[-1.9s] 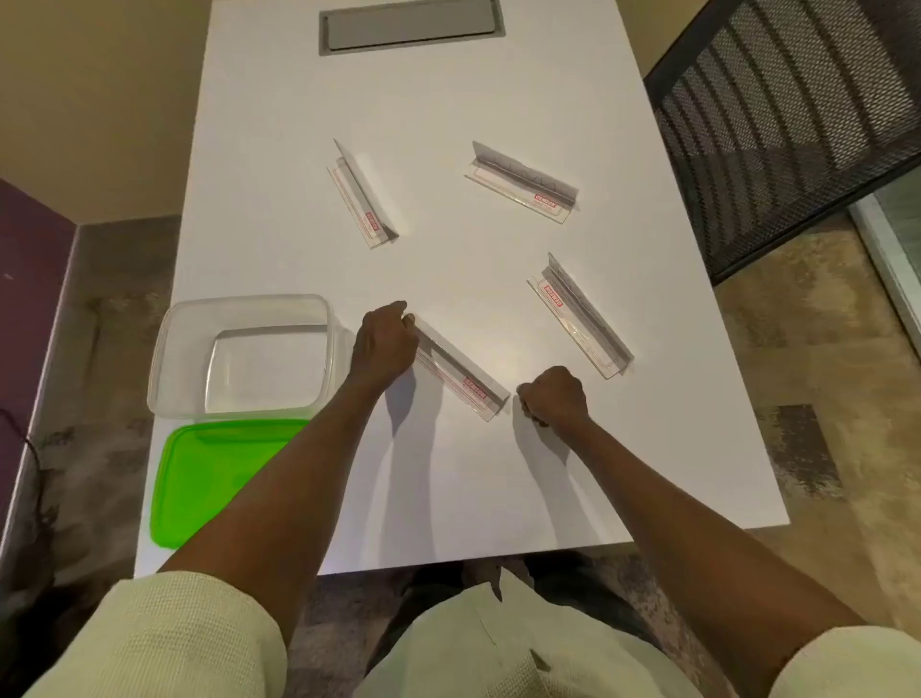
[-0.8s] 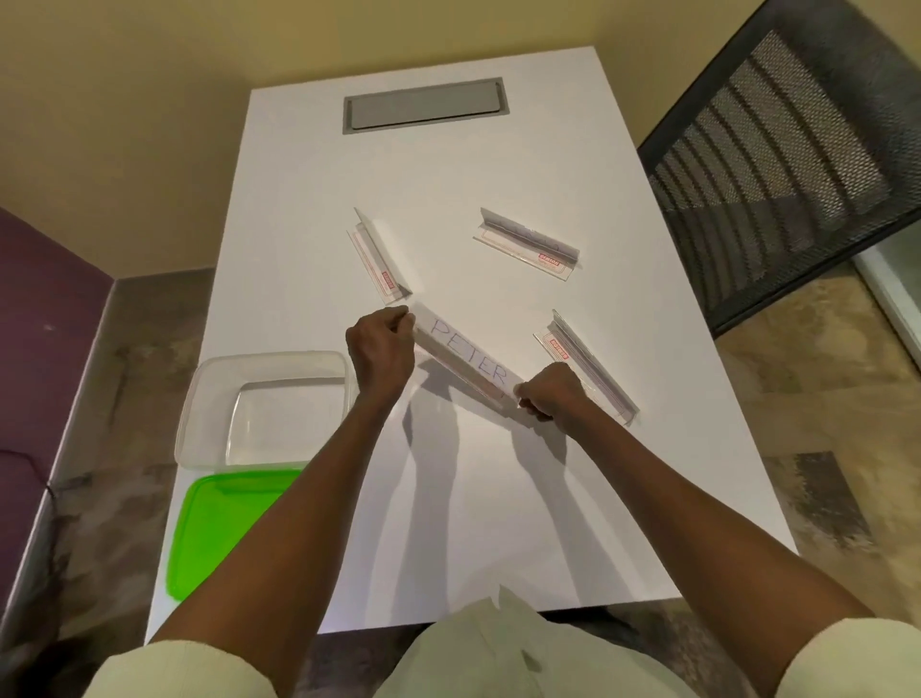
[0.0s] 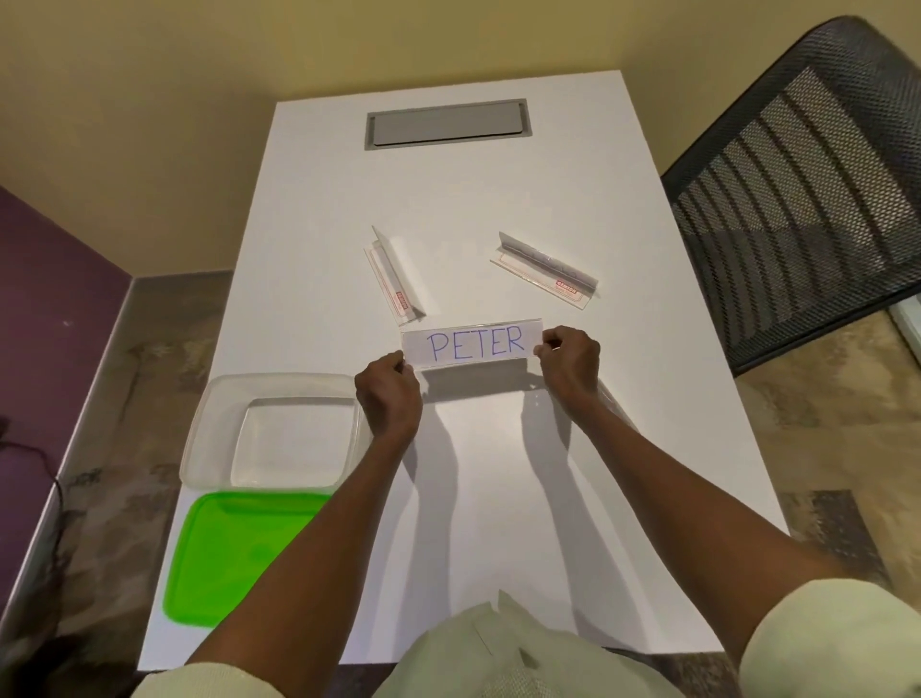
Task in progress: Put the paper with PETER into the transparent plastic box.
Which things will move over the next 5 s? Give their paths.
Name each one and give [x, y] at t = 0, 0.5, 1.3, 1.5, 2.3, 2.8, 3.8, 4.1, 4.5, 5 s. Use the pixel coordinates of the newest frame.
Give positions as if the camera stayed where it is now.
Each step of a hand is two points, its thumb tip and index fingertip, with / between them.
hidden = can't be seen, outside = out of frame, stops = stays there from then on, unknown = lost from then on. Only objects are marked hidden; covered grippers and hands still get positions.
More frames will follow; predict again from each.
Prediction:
PETER paper nameplate: [472, 344] [468, 362] [467, 367] [468, 365] [469, 367] [470, 367] [408, 369] [345, 396] [264, 432] [238, 445]
left hand: [401, 372]/[401, 384] [406, 398]/[414, 381] [407, 402]/[412, 386] [403, 391]/[420, 380] [411, 362]/[416, 358] [413, 366]/[419, 366] [339, 371]/[347, 337] [257, 398]/[279, 359] [166, 434]/[198, 395] [178, 460]/[187, 415]
right hand: [546, 350]/[540, 348] [546, 378]/[536, 380] [548, 396]/[536, 389] [543, 372]/[538, 360] [530, 369]/[524, 357] [526, 372]/[525, 365] [476, 371]/[475, 343] [420, 399]/[431, 388] [339, 432]/[355, 412] [313, 449]/[323, 422]

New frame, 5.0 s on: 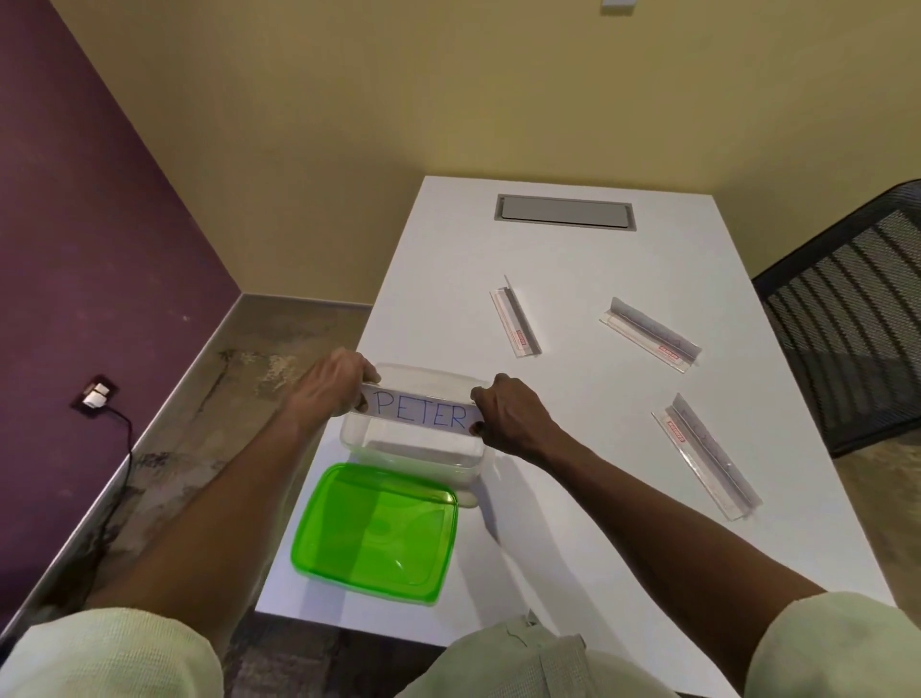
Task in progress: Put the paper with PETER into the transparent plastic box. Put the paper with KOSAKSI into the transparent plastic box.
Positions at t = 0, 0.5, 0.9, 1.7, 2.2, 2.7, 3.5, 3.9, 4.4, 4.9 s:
PETER paper nameplate: [420, 409] [415, 427] [417, 440] stops
left hand: [362, 413]/[372, 381] [362, 425]/[375, 399] [352, 427]/[363, 418] [366, 414]/[376, 419] [379, 436]/[385, 411] [431, 378]/[425, 371] [604, 376]/[601, 383] [644, 373]/[640, 385] [681, 378]/[674, 387] [690, 384]/[684, 395]
right hand: [476, 427]/[487, 406] [468, 428]/[470, 418] [466, 427]/[462, 425] [458, 428]/[455, 438] [445, 426]/[451, 433] [500, 395]/[509, 403] [696, 415]/[705, 428] [762, 438]/[774, 442] [779, 476]/[779, 480] [766, 481]/[764, 485]

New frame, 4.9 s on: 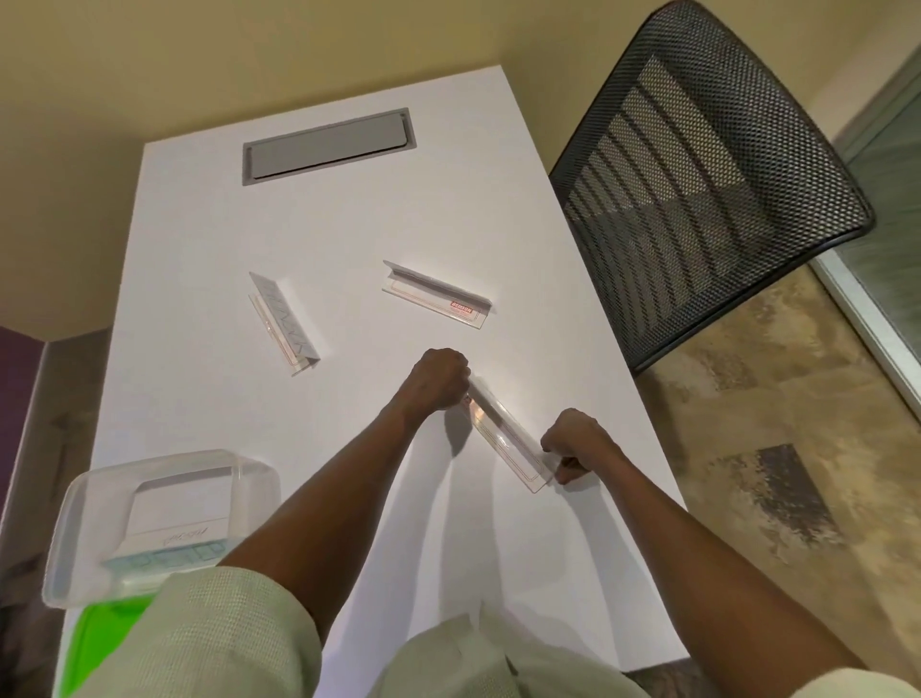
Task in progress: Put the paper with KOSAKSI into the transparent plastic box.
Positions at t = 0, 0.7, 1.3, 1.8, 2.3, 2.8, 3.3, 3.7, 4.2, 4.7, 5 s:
KOSAKSI paper nameplate: [509, 432] [472, 365] [451, 360] [448, 379] [452, 392] [453, 393] [454, 394] [455, 394] [454, 395] [430, 397] [397, 403]
left hand: [457, 365]/[461, 375] [403, 352]/[402, 348] [383, 384]/[380, 373] [380, 399]/[386, 390] [383, 415]/[392, 408] [383, 420]/[381, 408] [385, 408]/[388, 372] [393, 400]/[399, 374] [390, 393]/[400, 384] [349, 399]/[368, 386] [317, 410]/[326, 386]
right hand: [553, 448]/[554, 451] [536, 384]/[542, 378] [533, 369]/[528, 334] [524, 383]/[519, 352] [522, 393]/[516, 367] [523, 382]/[537, 381] [521, 402]/[509, 365] [511, 399]/[503, 368] [512, 388]/[504, 372] [490, 383]/[485, 370] [461, 391]/[453, 371]

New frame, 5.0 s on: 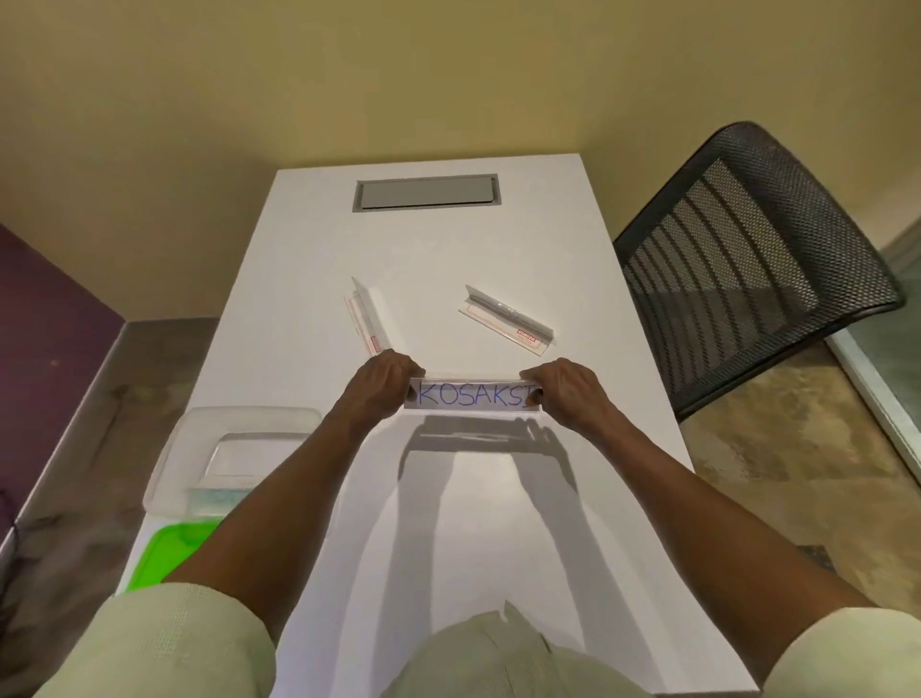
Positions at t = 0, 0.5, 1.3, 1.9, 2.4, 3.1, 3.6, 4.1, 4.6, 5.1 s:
KOSAKSI paper nameplate: [473, 394] [390, 399] [257, 424] [230, 436] [232, 447] [246, 454] stops
left hand: [407, 386]/[416, 368] [312, 393]/[329, 370] [166, 419]/[204, 397] [166, 442]/[184, 415] [165, 426]/[189, 425] [192, 439]/[207, 447] [202, 438]/[209, 448] [196, 429]/[196, 440] [219, 402]/[228, 414] [283, 393]/[278, 410]
right hand: [532, 391]/[526, 375] [460, 394]/[454, 385] [325, 422]/[332, 417] [291, 434]/[297, 424] [290, 432]/[292, 428] [286, 430]/[294, 439] [291, 432]/[298, 441] [275, 432]/[290, 429] [320, 410]/[330, 421] [405, 406]/[415, 420]

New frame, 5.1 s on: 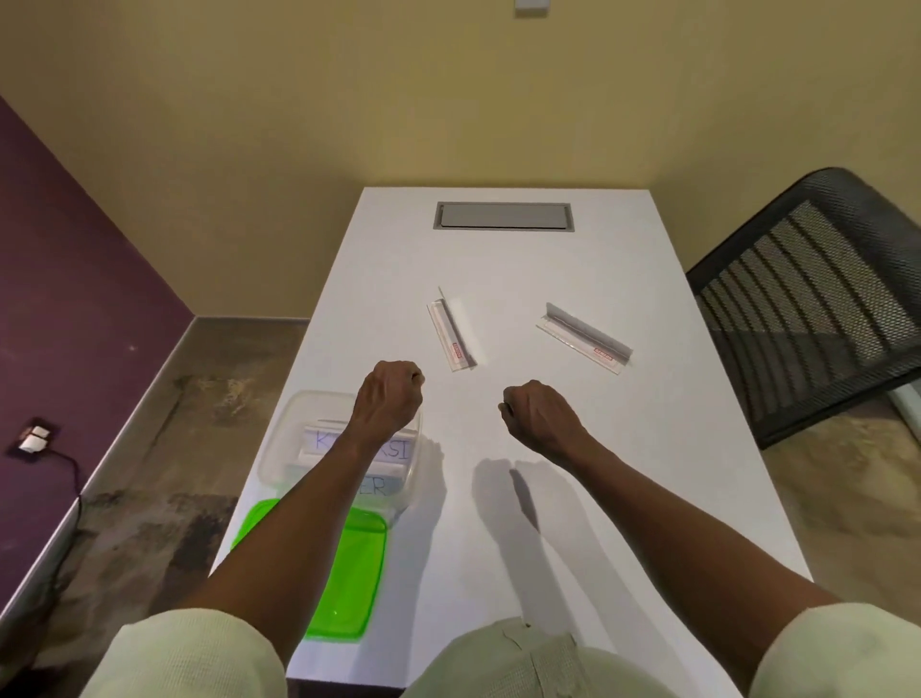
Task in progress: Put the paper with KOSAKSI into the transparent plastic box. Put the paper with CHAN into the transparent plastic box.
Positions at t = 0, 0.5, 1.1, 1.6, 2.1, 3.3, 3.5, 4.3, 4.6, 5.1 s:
CHAN paper nameplate: [584, 338] [584, 338] [584, 338] [584, 338] [584, 338] [591, 338] [591, 338] [592, 321] [592, 314] [593, 326]
left hand: [404, 380]/[399, 395] [460, 358]/[457, 372] [489, 342]/[488, 349] [495, 330]/[502, 325] [523, 303]/[525, 296] [547, 297]/[545, 306] [551, 297]/[544, 308] [543, 293]/[539, 299] [543, 297]/[541, 293] [541, 324]/[536, 319]
right hand: [514, 403]/[526, 416] [576, 389]/[592, 400] [605, 371]/[617, 382] [617, 364]/[624, 368] [644, 341]/[645, 348] [642, 348]/[644, 361] [639, 346]/[637, 363] [643, 340]/[643, 350] [646, 336]/[642, 350] [655, 355]/[662, 359]

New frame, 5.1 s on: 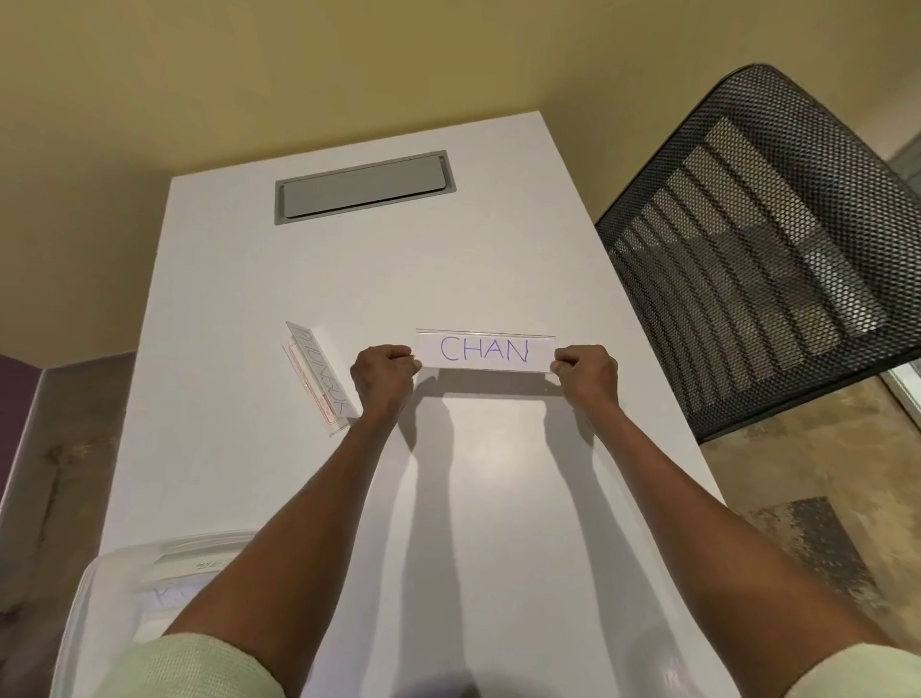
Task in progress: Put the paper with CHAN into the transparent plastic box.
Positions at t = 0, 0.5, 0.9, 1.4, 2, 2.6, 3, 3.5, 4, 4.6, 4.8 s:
CHAN paper nameplate: [485, 350] [490, 369] [493, 391] [494, 401] [496, 406] [495, 407] [496, 407] [496, 407] [493, 407] [456, 422] [421, 439]
left hand: [418, 365]/[411, 356] [422, 392]/[421, 380] [430, 410]/[428, 402] [432, 421]/[431, 416] [433, 427]/[433, 421] [425, 414]/[427, 386] [437, 420]/[443, 395] [435, 405]/[447, 387] [429, 408]/[436, 391] [375, 424]/[386, 388] [339, 447]/[350, 406]
right hand: [565, 372]/[574, 380] [566, 378]/[560, 375] [567, 396]/[560, 397] [564, 411]/[563, 413] [568, 425]/[577, 428] [568, 406]/[570, 379] [559, 410]/[551, 389] [561, 405]/[551, 388] [557, 403]/[546, 386] [534, 413]/[522, 388] [504, 429]/[497, 404]

